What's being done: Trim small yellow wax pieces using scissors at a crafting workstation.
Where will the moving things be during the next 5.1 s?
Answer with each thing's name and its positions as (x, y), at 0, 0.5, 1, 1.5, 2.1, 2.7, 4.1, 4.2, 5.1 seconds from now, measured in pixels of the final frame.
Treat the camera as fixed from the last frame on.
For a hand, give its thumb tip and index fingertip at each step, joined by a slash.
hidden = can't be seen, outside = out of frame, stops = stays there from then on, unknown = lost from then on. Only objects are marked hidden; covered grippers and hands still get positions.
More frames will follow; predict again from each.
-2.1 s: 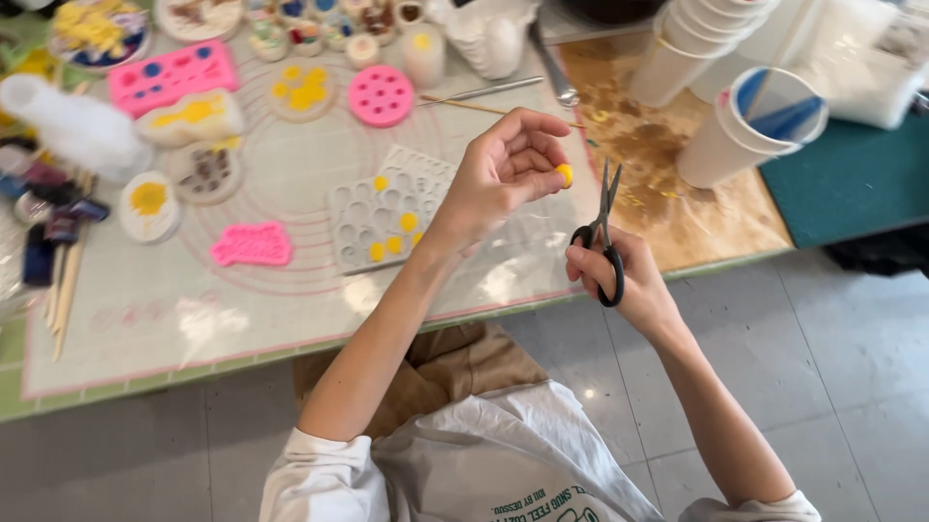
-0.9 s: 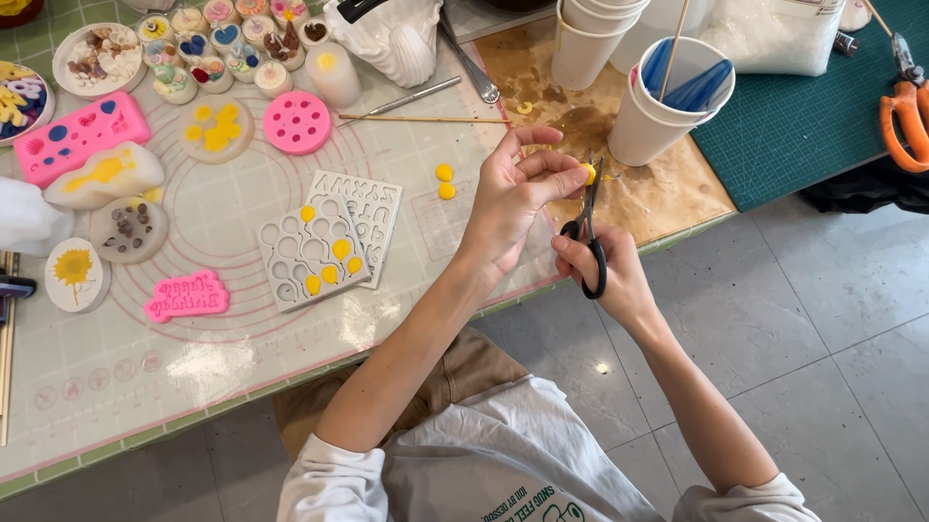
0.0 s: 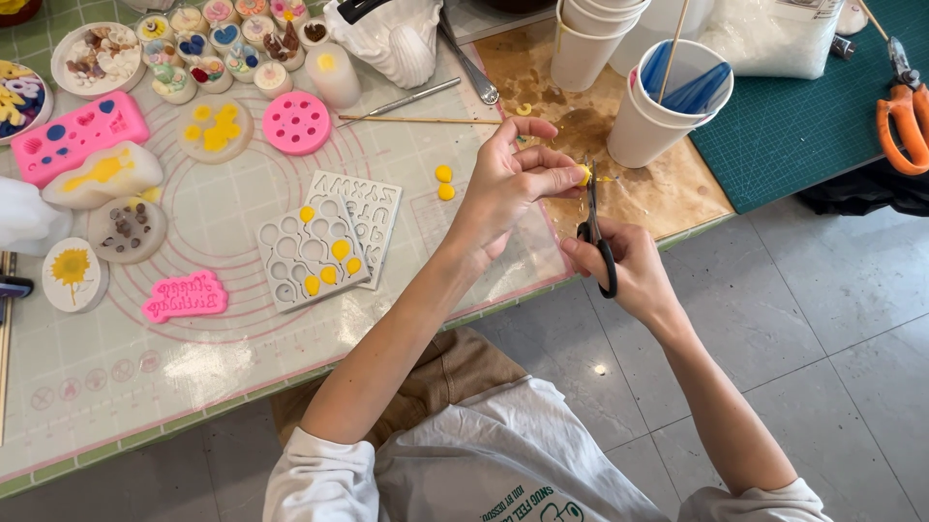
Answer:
black-handled scissors: (594, 232) (592, 229) (602, 238) (612, 241) (594, 231) (600, 232) (638, 180) (634, 177) (663, 174)
small yellow wax balloon: (585, 175) (582, 175) (574, 185) (573, 190) (580, 176) (578, 183) (579, 186) (582, 189) (606, 182)
left hand: (576, 171)/(554, 133) (573, 171)/(551, 136) (568, 179)/(554, 135) (573, 187)/(572, 139) (579, 180)/(565, 129) (576, 184)/(566, 134) (578, 190)/(572, 137) (580, 195)/(578, 142) (603, 189)/(604, 147)
right hand: (567, 243)/(579, 263) (566, 241)/(581, 265) (578, 255)/(601, 277) (589, 255)/(636, 281) (570, 245)/(583, 265) (574, 248)/(600, 274) (593, 203)/(586, 198) (591, 198)/(583, 201) (624, 183)/(622, 206)

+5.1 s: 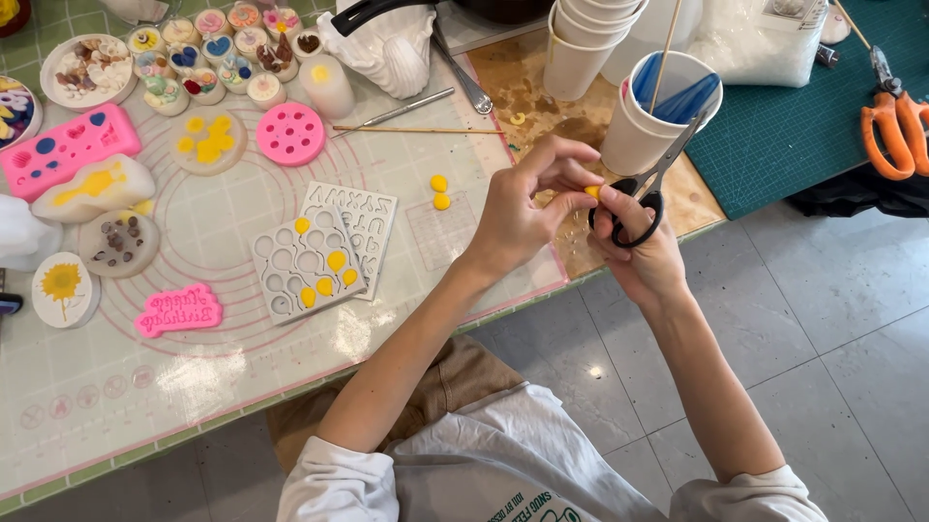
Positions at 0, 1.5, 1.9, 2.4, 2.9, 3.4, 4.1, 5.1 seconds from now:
black-handled scissors: (649, 183) (590, 221) (591, 223) (592, 232) (592, 236) (589, 243) (582, 237) (592, 248)
small yellow wax balloon: (594, 191) (591, 171) (588, 173) (582, 180) (575, 186) (571, 189) (572, 186) (566, 194)
left hand: (591, 198)/(591, 157) (581, 168)/(586, 176) (579, 166)/(582, 175) (574, 170)/(574, 179) (572, 176)/(571, 182) (564, 179)/(565, 186) (561, 185)/(565, 180) (561, 190)/(557, 188)
right hand: (611, 192)/(610, 214) (563, 234)/(564, 257) (563, 236)/(574, 272) (567, 246)/(581, 282) (568, 252)/(593, 290) (567, 258)/(584, 292) (557, 249)/(575, 284) (569, 261)/(606, 299)

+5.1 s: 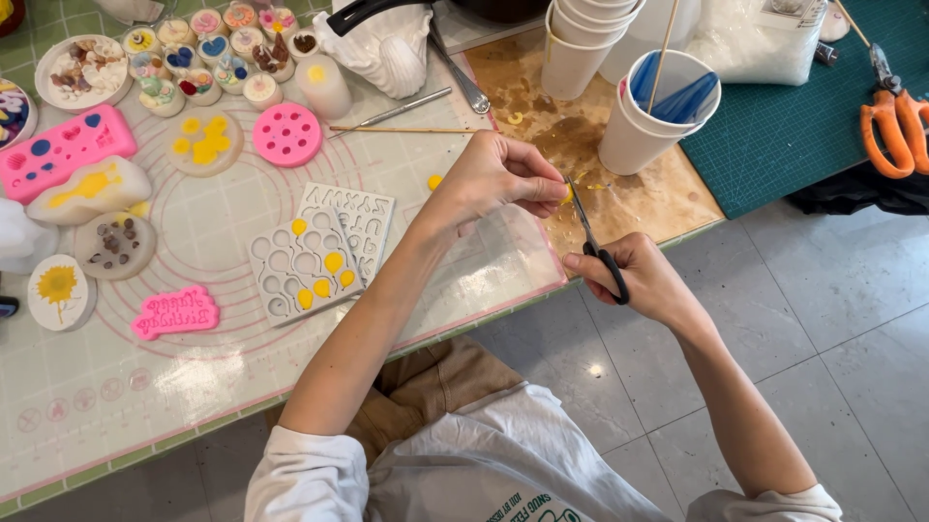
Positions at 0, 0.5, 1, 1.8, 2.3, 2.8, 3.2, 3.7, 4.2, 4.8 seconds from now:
black-handled scissors: (592, 246) (589, 239) (608, 212) (613, 184) (612, 195) (605, 195) (598, 195) (585, 192) (400, 217) (409, 200)
gray balloon silicone mold: (303, 267) (303, 267) (303, 267) (303, 267) (303, 267) (303, 267) (303, 267) (319, 270) (313, 278) (331, 272)
small yellow wax balloon: (566, 193) (558, 190) (447, 175) (555, 190) (556, 204) (537, 204) (470, 182) (464, 201) stops
small yellow wax balloon: (298, 226) (298, 226) (298, 226) (298, 226) (298, 226) (298, 226) (298, 226) (298, 226) (322, 235) (360, 231)
left hand: (561, 188)/(557, 187) (553, 188)/(551, 180) (440, 177)/(442, 161) (555, 214)/(555, 179) (550, 213)/(558, 190) (539, 216)/(549, 199) (477, 196)/(473, 171) (302, 239)/(292, 226) (315, 235)/(316, 220) (331, 224)/(323, 210)
right hand: (569, 260)/(606, 297) (566, 253)/(596, 293) (569, 235)/(565, 248) (575, 188)/(575, 211) (573, 201)/(579, 224) (555, 203)/(552, 213) (545, 207)/(537, 207) (576, 185)/(547, 230) (356, 253)/(353, 234) (373, 236)/(375, 229)

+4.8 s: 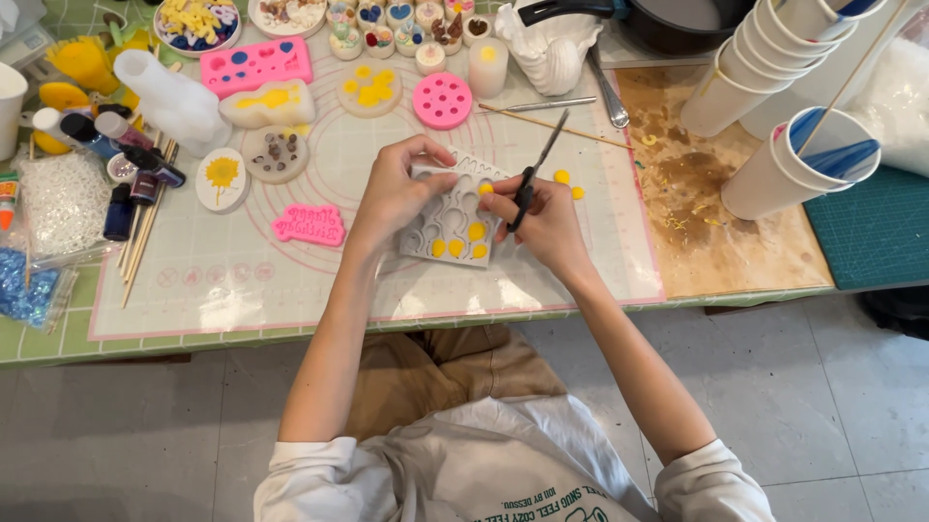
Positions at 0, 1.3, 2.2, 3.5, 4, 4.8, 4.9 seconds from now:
black-handled scissors: (530, 177) (637, 248) (656, 251) (685, 256) (722, 250) (579, 225) (562, 221)
small yellow wax balloon: (485, 188) (664, 179) (683, 192) (708, 181) (560, 167) (551, 174) (551, 174)
left hand: (453, 180)/(449, 165) (641, 181)/(649, 175) (655, 190)/(664, 192) (681, 174)/(681, 177) (567, 165)/(562, 160) (459, 225)/(456, 199) (476, 250)/(475, 220)
right hand: (489, 200)/(489, 196) (618, 245)/(597, 282) (635, 251)/(625, 297) (703, 250)/(654, 307) (742, 242)/(691, 298) (531, 248)/(527, 240) (516, 245)/(519, 243)

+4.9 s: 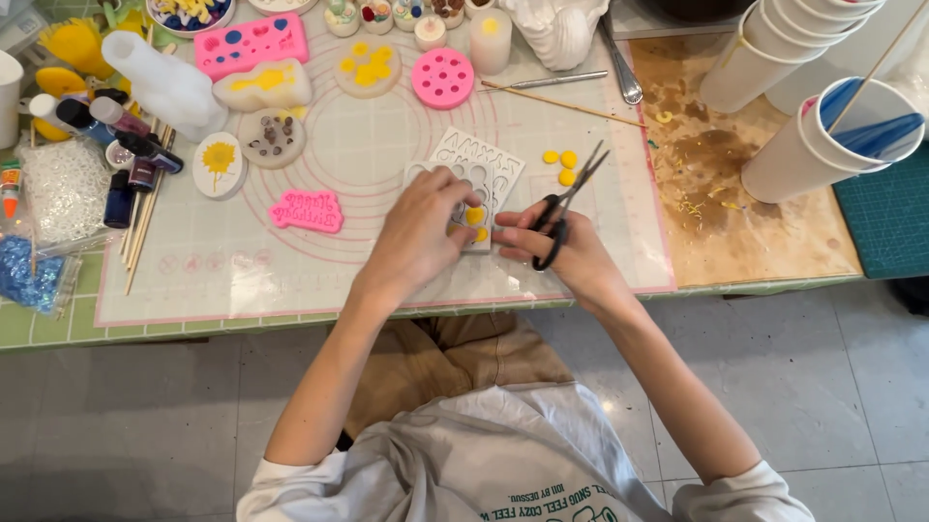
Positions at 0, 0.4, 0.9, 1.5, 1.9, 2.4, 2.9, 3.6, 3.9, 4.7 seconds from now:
black-handled scissors: (565, 207) (566, 197) (557, 200) (548, 207) (544, 210) (544, 209) (537, 212) (519, 214) (527, 218) (508, 197)
gray balloon silicone mold: (451, 209) (454, 200) (448, 200) (453, 203) (446, 203) (442, 201) (441, 202) (440, 199) stops
small yellow wax balloon: (475, 215) (476, 204) (474, 208) (450, 194) (426, 188) hidden hidden hidden hidden hidden
small yellow wax balloon: (480, 233) (480, 233) (480, 233) (480, 233) (480, 233) (471, 226) (459, 211) (469, 208) (471, 216) hidden
left hand: (474, 238)/(473, 206) (471, 254)/(469, 195) (471, 227)/(470, 193) (450, 196)/(447, 179) (415, 188)/(425, 166) (464, 227)/(461, 217) (455, 215)/(456, 221) (464, 208)/(468, 217) (464, 212)/(465, 222) (446, 238)/(435, 218)
right hand: (515, 232)/(520, 230) (505, 222)/(535, 216) (500, 234)/(533, 211) (493, 240)/(525, 216) (488, 244)/(519, 215) (489, 246)/(522, 215) (487, 245)/(518, 215) (475, 225)/(506, 215) (486, 226)/(486, 220) (471, 233)/(503, 211)

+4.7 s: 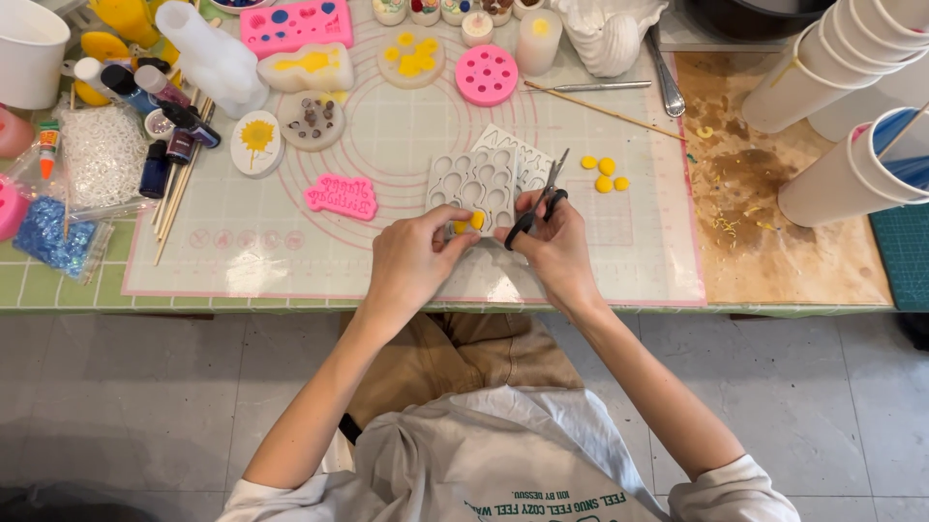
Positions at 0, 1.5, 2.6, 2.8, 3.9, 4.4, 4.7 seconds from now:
black-handled scissors: (541, 202) (703, 233) (725, 260) (727, 263) (737, 268) (746, 259) (772, 234)
small yellow wax balloon: (478, 219) (682, 155) (733, 197) (729, 201) (732, 201) (684, 178) (623, 171)
left hand: (477, 239)/(467, 218) (665, 163)/(672, 159) (724, 193)/(722, 199) (723, 195)/(719, 203) (731, 196)/(721, 204) (684, 174)/(675, 180) (619, 168)/(615, 162)
right hand: (501, 236)/(535, 216) (697, 245)/(669, 272) (730, 280)/(711, 309) (729, 286)/(726, 321) (731, 282)/(752, 331) (749, 280)/(757, 279) (764, 251)/(746, 239)

